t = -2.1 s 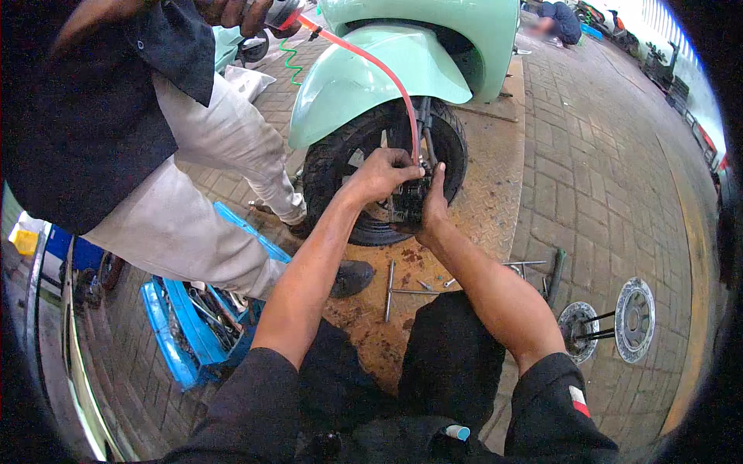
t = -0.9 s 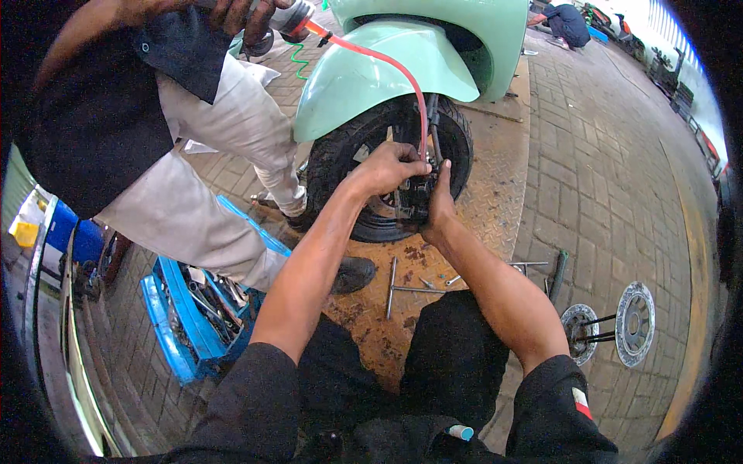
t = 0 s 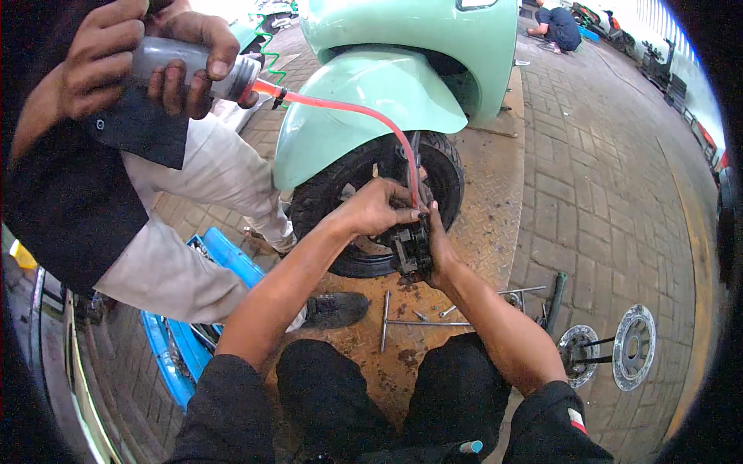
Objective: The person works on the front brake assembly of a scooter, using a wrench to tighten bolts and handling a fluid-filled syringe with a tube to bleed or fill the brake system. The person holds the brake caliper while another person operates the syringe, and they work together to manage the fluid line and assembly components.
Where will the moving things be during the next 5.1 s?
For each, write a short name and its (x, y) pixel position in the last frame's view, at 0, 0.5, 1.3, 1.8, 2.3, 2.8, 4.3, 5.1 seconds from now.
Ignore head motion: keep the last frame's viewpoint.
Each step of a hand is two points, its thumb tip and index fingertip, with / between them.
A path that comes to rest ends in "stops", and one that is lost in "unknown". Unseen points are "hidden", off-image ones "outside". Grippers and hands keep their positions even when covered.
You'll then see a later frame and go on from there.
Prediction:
black brake caliper: (412, 246) (415, 245) (413, 238) (414, 240) (412, 238) (406, 241) (405, 243) (411, 228)
small silver wrench: (447, 311) (447, 311) (447, 311) (447, 311) (447, 311) hidden (423, 213) (420, 230)
left hand: (420, 222)/(421, 212) (422, 219)/(420, 208) (414, 216)/(417, 212) (410, 216)/(415, 211) (413, 215)/(401, 193) (411, 240)/(406, 204) (402, 223)/(399, 216) (429, 229)/(405, 209)
right hand: (436, 204)/(397, 223) (439, 205)/(403, 221) (435, 203)/(410, 217) (437, 203)/(405, 221) (437, 205)/(395, 224) (459, 312)/(458, 299) (456, 217)/(454, 215) (432, 230)/(444, 220)

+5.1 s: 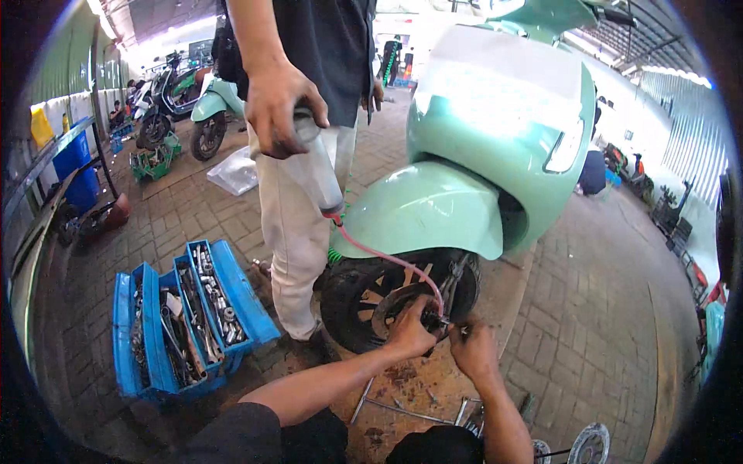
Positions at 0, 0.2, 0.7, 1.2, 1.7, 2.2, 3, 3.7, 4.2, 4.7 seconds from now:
small silver wrench: (454, 326) (457, 323) (486, 311) (479, 325) (467, 325) stops
left hand: (448, 327)/(432, 305) (450, 325)/(433, 298) (444, 323)/(432, 296) stops
right hand: (452, 329)/(462, 323) (454, 326)/(464, 320) (485, 317)/(486, 321) (480, 331)/(481, 339) (468, 327)/(472, 334) stops

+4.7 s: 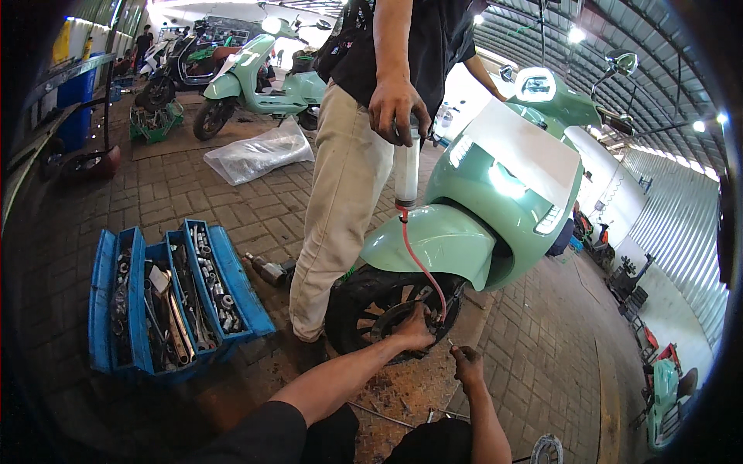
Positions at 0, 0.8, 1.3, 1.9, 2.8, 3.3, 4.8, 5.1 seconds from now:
small silver wrench: (453, 345) (453, 345) (454, 344) (456, 343) (449, 320) stops
left hand: (432, 340)/(425, 313) (432, 340)/(426, 314) (431, 338)/(425, 310) (429, 335)/(422, 305) (428, 326)/(435, 314) (427, 320)/(432, 312) (435, 360)/(425, 308) (435, 350)/(417, 307)
right hand: (454, 348)/(453, 355) (455, 350)/(454, 356) (455, 349)/(456, 354) (458, 346)/(458, 351) (452, 321)/(455, 327) stops

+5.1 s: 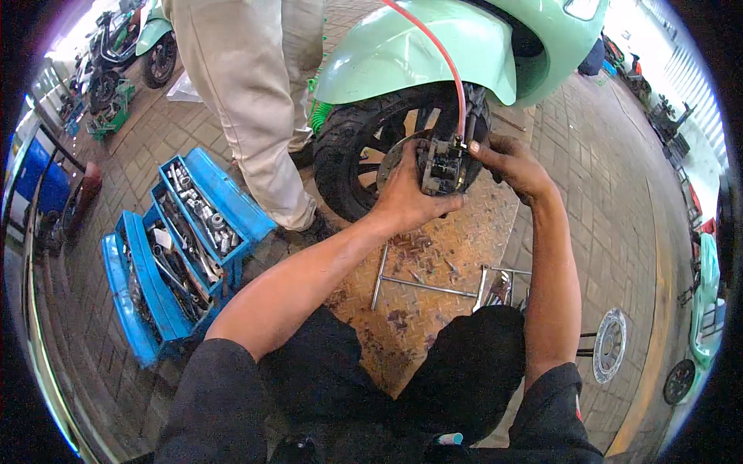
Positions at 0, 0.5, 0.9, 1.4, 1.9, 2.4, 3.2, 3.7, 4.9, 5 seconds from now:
black brake caliper: (442, 167) (426, 158) (416, 173) (415, 182) (420, 182) (422, 180) (420, 183) (426, 183) (454, 190) (442, 192)
small silver wrench: (470, 146) (453, 138) (481, 169) (476, 166) (452, 177) (456, 173) (469, 160) (466, 168) hidden hidden
left hand: (461, 202)/(422, 141) (447, 186)/(434, 156) (410, 156)/(434, 166) (400, 149)/(439, 166) (404, 149)/(444, 172) (405, 145)/(448, 172) (396, 146)/(427, 168) (409, 154)/(444, 173) (450, 165)/(444, 163) (449, 168)/(451, 167)
right hand: (470, 148)/(477, 163) (459, 140)/(475, 144) (493, 179)/(488, 182) (460, 182)/(464, 172) (460, 185)/(461, 170) (469, 179)/(468, 165) (461, 167)/(450, 172) (460, 169)/(447, 177) (478, 178)/(470, 178) (470, 170)/(467, 179)

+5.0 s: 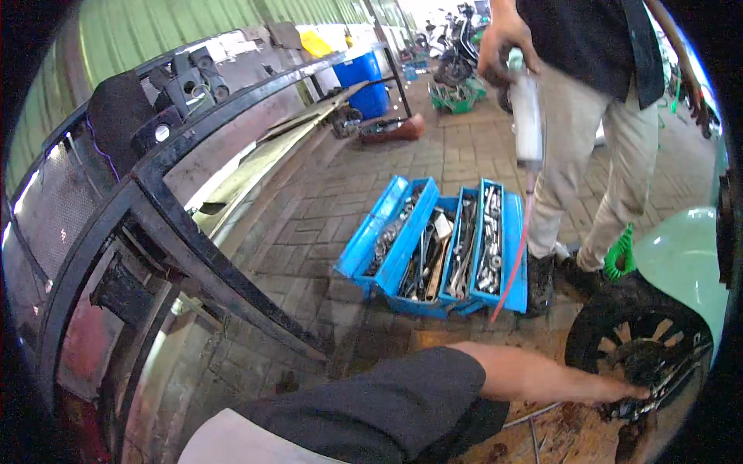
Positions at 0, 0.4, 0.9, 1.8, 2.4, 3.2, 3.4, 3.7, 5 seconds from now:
black brake caliper: (628, 407) (621, 423) (653, 416) (650, 398) (644, 393) (643, 397) (645, 399) (646, 399) (627, 394)
left hand: (649, 394)/(649, 394) (644, 408)/(648, 391) (661, 418)/(631, 391) (655, 405)/(638, 361) (650, 404)/(641, 361) (650, 407)/(650, 361) (651, 407)/(652, 366) (653, 402)/(651, 367) (649, 360)/(645, 390)

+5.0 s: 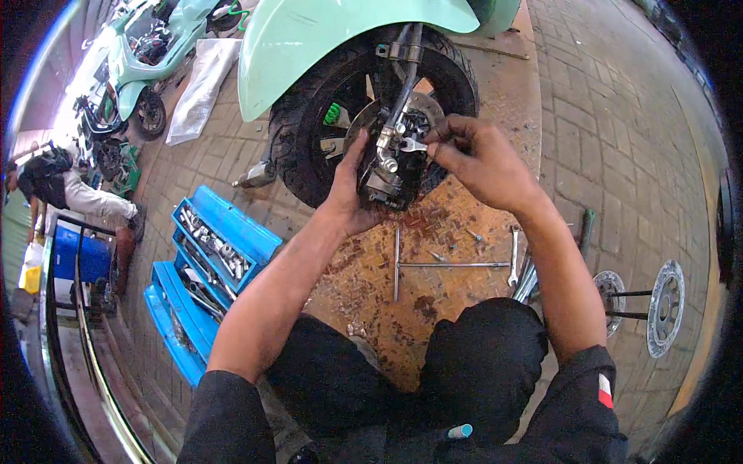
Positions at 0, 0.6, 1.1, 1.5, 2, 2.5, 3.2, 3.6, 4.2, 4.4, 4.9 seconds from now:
small silver wrench: (419, 146) (419, 147) (419, 135) (419, 139) (415, 136) (412, 138) (402, 151) (440, 139) (436, 153) (441, 152) (441, 166)
left hand: (364, 130)/(408, 140) (367, 129)/(415, 144) (371, 127)/(412, 137) (367, 128)/(418, 148) (362, 130)/(414, 147) (360, 133)/(409, 140) (352, 138)/(401, 147) (357, 138)/(410, 154) (359, 131)/(413, 145) (369, 133)/(418, 151) (397, 144)/(401, 142)
right hand: (434, 150)/(436, 144) (426, 150)/(430, 156) (426, 129)/(433, 136) (424, 143)/(434, 141) (414, 152)/(425, 132) (415, 138)/(419, 134) (403, 159)/(412, 132) (450, 156)/(439, 134) (446, 169)/(449, 162) (453, 167)/(452, 154) (449, 174)/(445, 170)

